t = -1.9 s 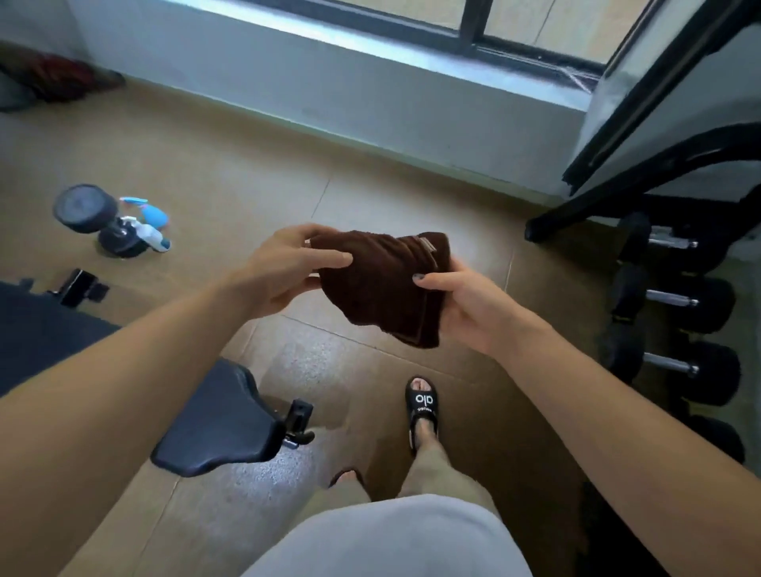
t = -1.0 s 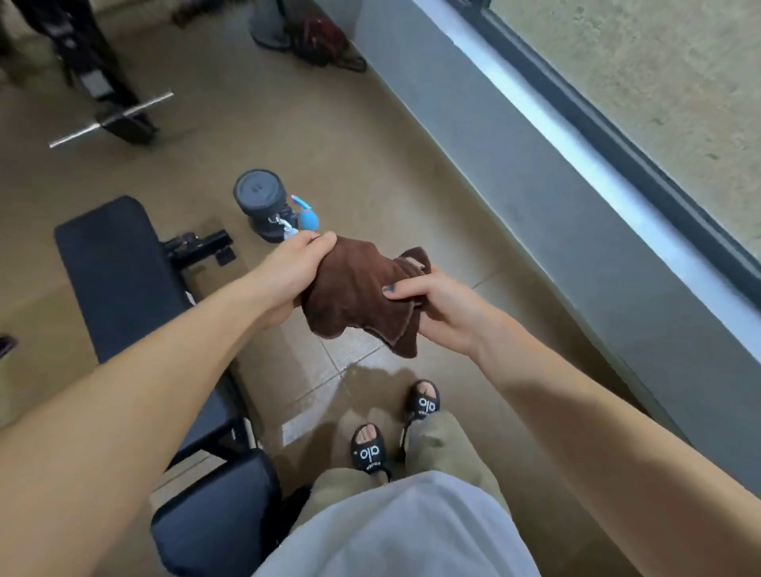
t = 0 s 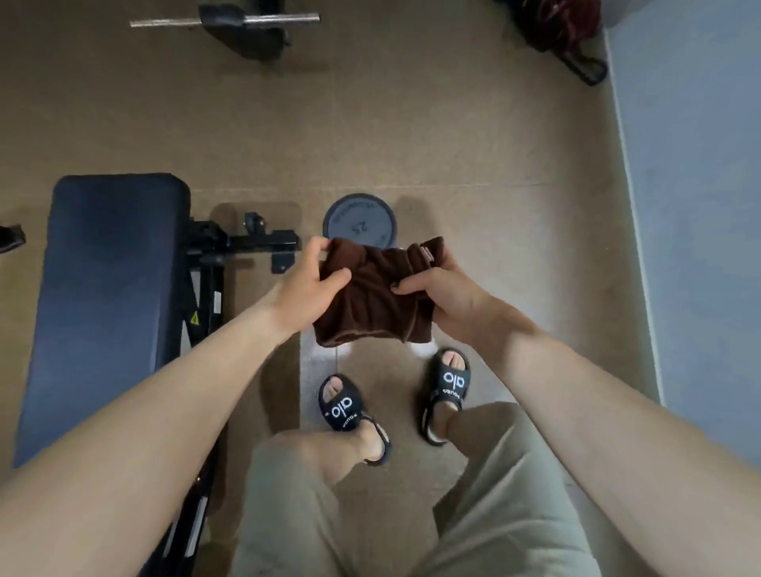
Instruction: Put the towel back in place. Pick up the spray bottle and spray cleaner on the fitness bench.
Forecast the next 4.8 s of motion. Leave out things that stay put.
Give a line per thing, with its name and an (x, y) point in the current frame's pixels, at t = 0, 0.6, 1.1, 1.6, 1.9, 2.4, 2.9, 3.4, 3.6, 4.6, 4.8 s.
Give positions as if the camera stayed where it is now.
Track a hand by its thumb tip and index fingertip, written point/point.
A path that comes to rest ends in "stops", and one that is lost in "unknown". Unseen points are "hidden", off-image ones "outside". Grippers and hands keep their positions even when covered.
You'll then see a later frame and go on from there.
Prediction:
brown towel: (375, 293) (357, 229) stops
white spray bottle with teal label: (370, 292) (370, 292) (370, 292) (375, 299) (353, 304) (265, 282) (238, 284) (243, 302) (235, 300) (252, 373) (244, 422)
left hand: (354, 266)/(343, 251) (339, 226)/(325, 207) (319, 245)/(329, 255) (374, 287)/(372, 282) (346, 294)/(347, 289) (269, 310)/(247, 268) (252, 294)/(232, 277) (167, 332)/(145, 334) (168, 329)/(156, 337) (162, 444)/(138, 467) (157, 531)/(125, 563)
right hand: (392, 297)/(403, 258) (369, 221)/(376, 201) (403, 240)/(403, 236) (366, 309)/(363, 280) (349, 312)/(344, 296) (242, 276)/(234, 256) (191, 276)/(186, 267) (190, 292)/(187, 284) (181, 290)/(183, 285) (198, 375)/(197, 369) (187, 433)/(188, 429)

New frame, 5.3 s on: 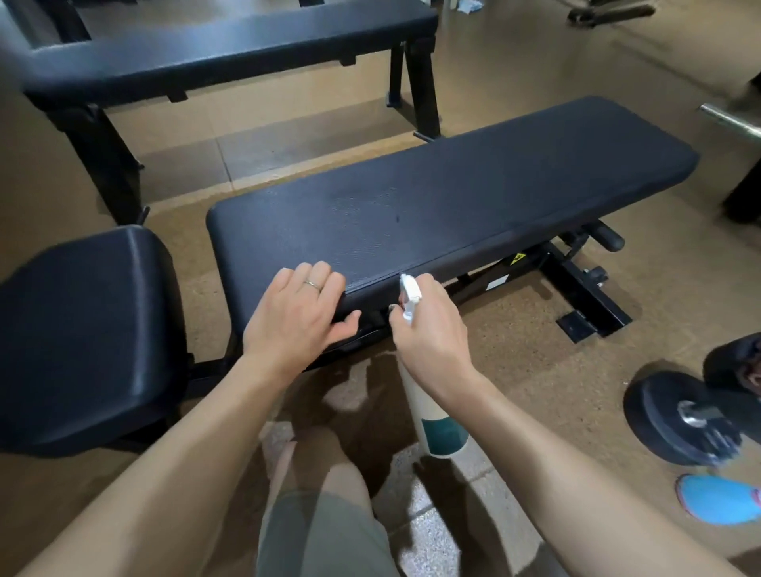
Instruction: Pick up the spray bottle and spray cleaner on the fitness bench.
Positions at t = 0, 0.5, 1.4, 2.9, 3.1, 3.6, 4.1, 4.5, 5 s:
white spray bottle with teal label: (424, 375) (375, 392) (285, 442) outside outside outside hidden hidden outside
left hand: (351, 302)/(322, 292) (322, 318)/(271, 301) (135, 425)/(17, 400) outside outside outside unknown
right hand: (395, 302)/(409, 304) (345, 321)/(357, 325) (210, 391)/(221, 379) outside outside outside unknown

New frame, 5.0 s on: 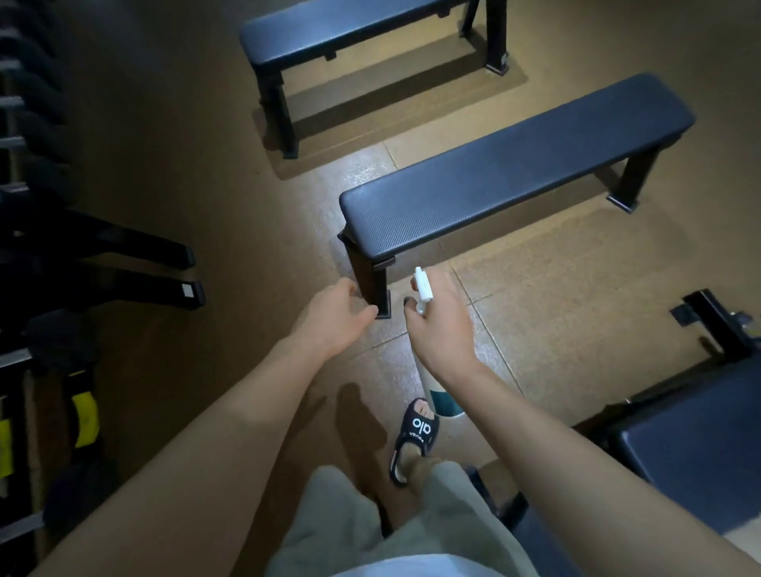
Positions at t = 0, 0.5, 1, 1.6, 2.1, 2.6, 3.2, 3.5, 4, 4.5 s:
white spray bottle with teal label: (433, 351) (393, 278) (393, 281) (395, 283) (422, 276) (449, 272) (475, 257) (498, 251) (533, 236) (587, 212)
left hand: (376, 304)/(356, 286) (369, 244)/(355, 231) (377, 258)/(359, 241) (376, 257)/(359, 242) (376, 255)/(361, 243) (428, 245)/(423, 229) (446, 229)/(474, 218) (454, 229)/(478, 222) (497, 212)/(514, 203) (549, 189)/(569, 174)
right hand: (410, 298)/(414, 286) (381, 246)/(384, 241) (383, 255)/(387, 255) (380, 258)/(385, 259) (411, 248)/(416, 248) (444, 241)/(449, 239) (480, 224)/(483, 224) (499, 218)/(505, 218) (534, 202)/(537, 202) (582, 181)/(586, 181)

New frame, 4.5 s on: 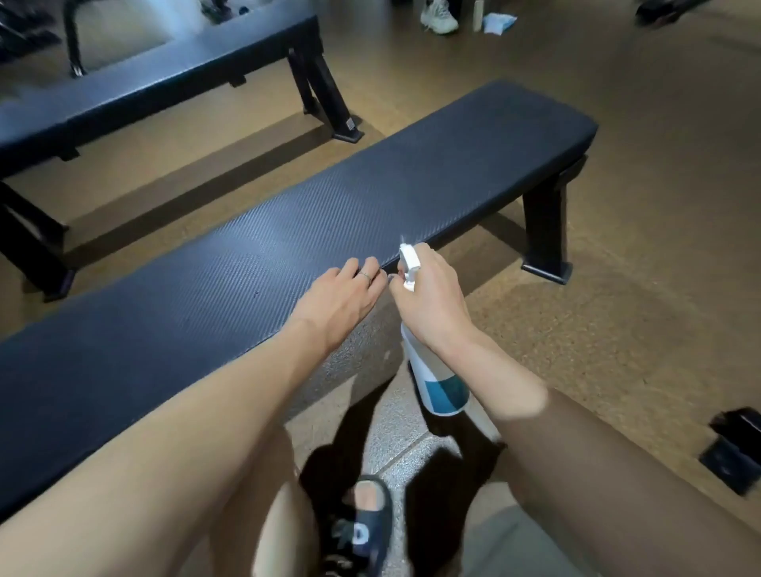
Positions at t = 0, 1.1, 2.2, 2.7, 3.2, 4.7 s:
white spray bottle with teal label: (429, 339) (501, 246) outside outside outside outside
left hand: (346, 300)/(376, 261) (426, 240)/(447, 209) outside outside outside outside
right hand: (397, 274)/(406, 271) (484, 186)/(493, 186) outside outside outside outside

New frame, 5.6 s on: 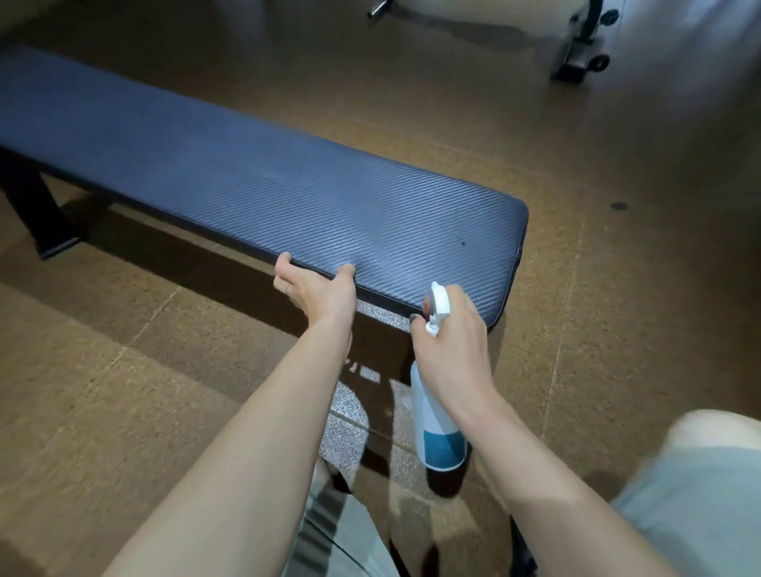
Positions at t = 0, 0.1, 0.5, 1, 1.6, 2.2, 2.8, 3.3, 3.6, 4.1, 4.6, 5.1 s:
white spray bottle with teal label: (438, 387) (423, 377) (373, 349) (323, 305) (230, 305) (139, 282) (104, 270) (98, 244) (100, 227) (94, 229) (62, 220) outside
left hand: (350, 268)/(293, 253) (348, 269)/(293, 255) (304, 258)/(264, 251) (272, 237)/(223, 224) (174, 207)/(111, 195) (140, 197)/(92, 181) (147, 199)/(98, 181) (118, 199)/(74, 167) (116, 199)/(75, 173) (103, 189)/(74, 176) (65, 175)/(51, 155) (15, 145)/(13, 131)
right hand: (419, 314)/(427, 310) (397, 307)/(406, 300) (346, 280)/(355, 272) (292, 245)/(301, 240) (212, 242)/(222, 243) (133, 218)/(133, 214) (96, 206)/(101, 197) (85, 190)/(88, 181) (84, 172)/(86, 165) (90, 179)/(91, 172) (73, 163)/(74, 162) outside

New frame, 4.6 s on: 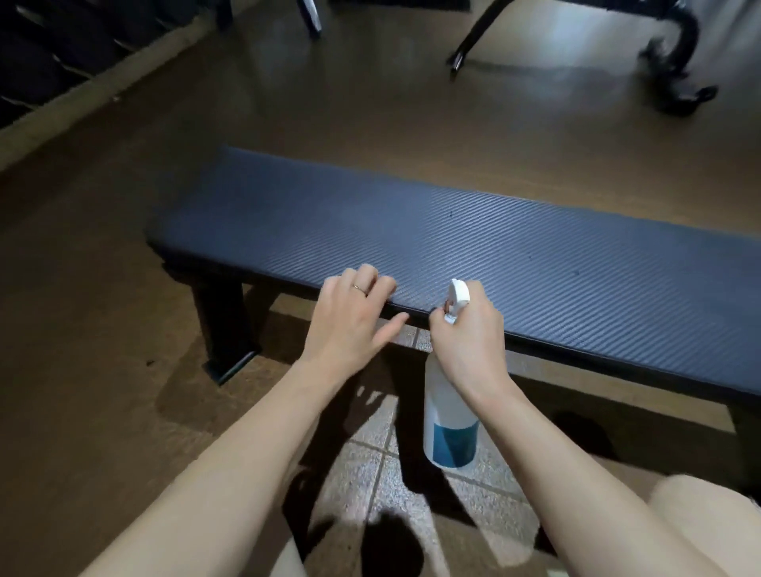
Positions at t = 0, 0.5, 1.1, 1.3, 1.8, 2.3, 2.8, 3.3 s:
white spray bottle with teal label: (451, 384) (358, 369) (254, 331) (238, 320) (224, 312) (172, 271) hidden hidden
left hand: (404, 315)/(382, 291) (331, 283)/(301, 261) (252, 254)/(221, 233) (215, 245)/(156, 220) (215, 247)/(158, 221) (178, 254)/(128, 215) unknown
right hand: (442, 303)/(451, 304) (345, 295)/(355, 290) (241, 277)/(243, 267) (218, 265)/(221, 256) (199, 258)/(200, 248) (153, 238)/(144, 217) unknown

